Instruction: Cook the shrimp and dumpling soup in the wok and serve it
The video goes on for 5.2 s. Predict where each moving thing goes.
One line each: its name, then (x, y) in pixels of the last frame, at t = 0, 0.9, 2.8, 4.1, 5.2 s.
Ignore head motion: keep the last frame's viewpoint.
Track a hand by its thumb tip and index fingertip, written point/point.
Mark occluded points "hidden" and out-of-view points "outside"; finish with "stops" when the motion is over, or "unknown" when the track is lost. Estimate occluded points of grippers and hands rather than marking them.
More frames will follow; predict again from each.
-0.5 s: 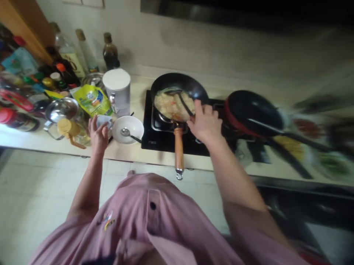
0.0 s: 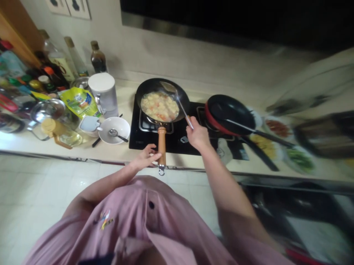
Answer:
metal spatula with wooden handle: (182, 107) hidden (163, 109) (174, 106) (167, 113)
left hand: (162, 153)/(156, 147) (172, 153)/(164, 150) (172, 153)/(165, 150) (171, 154)/(165, 150) (170, 148)/(164, 150)

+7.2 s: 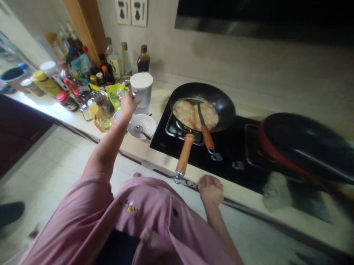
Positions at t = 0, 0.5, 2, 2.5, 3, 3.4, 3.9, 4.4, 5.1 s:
clear pitcher with white lid: (142, 91) (132, 91) stops
white bowl: (142, 127) (142, 127) (142, 127) (142, 127) (142, 127) (142, 127) (142, 125) (129, 140) (112, 141)
metal spoon with black handle: (143, 132) (143, 132) (143, 132) (143, 132) (143, 132) (143, 132) (143, 132) (128, 146) (110, 145)
pair of black chopsticks: hidden hidden hidden (124, 136) (100, 164) (115, 122) (131, 111) (118, 120) (88, 129)
gray dishcloth: (277, 191) (277, 191) (276, 180) (247, 191) (218, 202) (162, 187) (153, 161) (151, 134) (167, 90)
left hand: (139, 99)/(134, 97) (131, 91)/(129, 99) unknown
right hand: (206, 182)/(203, 178) (205, 181)/(203, 177) (268, 187)/(292, 189) unknown

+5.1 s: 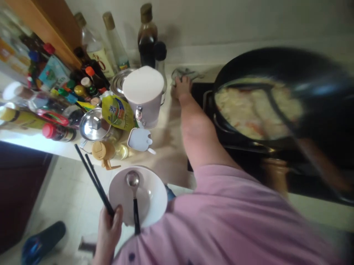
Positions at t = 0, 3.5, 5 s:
white bowl: (138, 196) (183, 186) hidden
metal spoon with black handle: (135, 200) (188, 189) hidden
pair of black chopsticks: (96, 183) (142, 198) hidden
gray dishcloth: (184, 75) outside hidden
left hand: (122, 205)/(120, 206) (170, 227)/(171, 225) (9, 246)/(19, 243)
right hand: (172, 84)/(177, 78) outside unknown

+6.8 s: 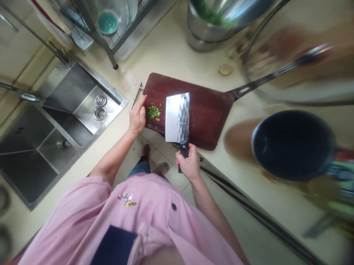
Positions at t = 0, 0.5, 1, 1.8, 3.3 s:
cleaver with black handle: (178, 119) (164, 118) (153, 119) (138, 97) (189, 101)
chopped green onions: (153, 113) (152, 112) (142, 112) hidden (133, 149)
left hand: (143, 108)/(148, 95) (145, 106)/(144, 96) (148, 112)/(138, 99) unknown
right hand: (177, 153)/(184, 147) (165, 150)/(169, 143) (155, 149)/(159, 143) (157, 139)/(160, 128) (159, 167)/(159, 167)

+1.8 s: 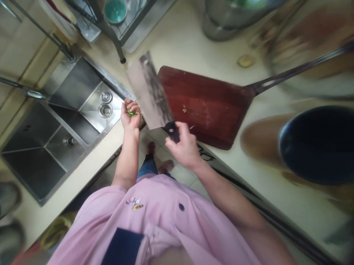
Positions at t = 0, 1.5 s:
cleaver with black handle: (150, 92) (205, 95)
right hand: (169, 137)/(172, 126) (170, 167)/(169, 167)

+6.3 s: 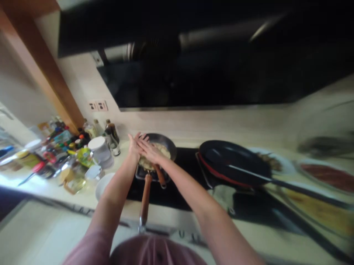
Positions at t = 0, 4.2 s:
left hand: (135, 131)/(144, 130) (112, 196)/(109, 196)
right hand: (140, 150)/(137, 141) (168, 176)/(175, 165)

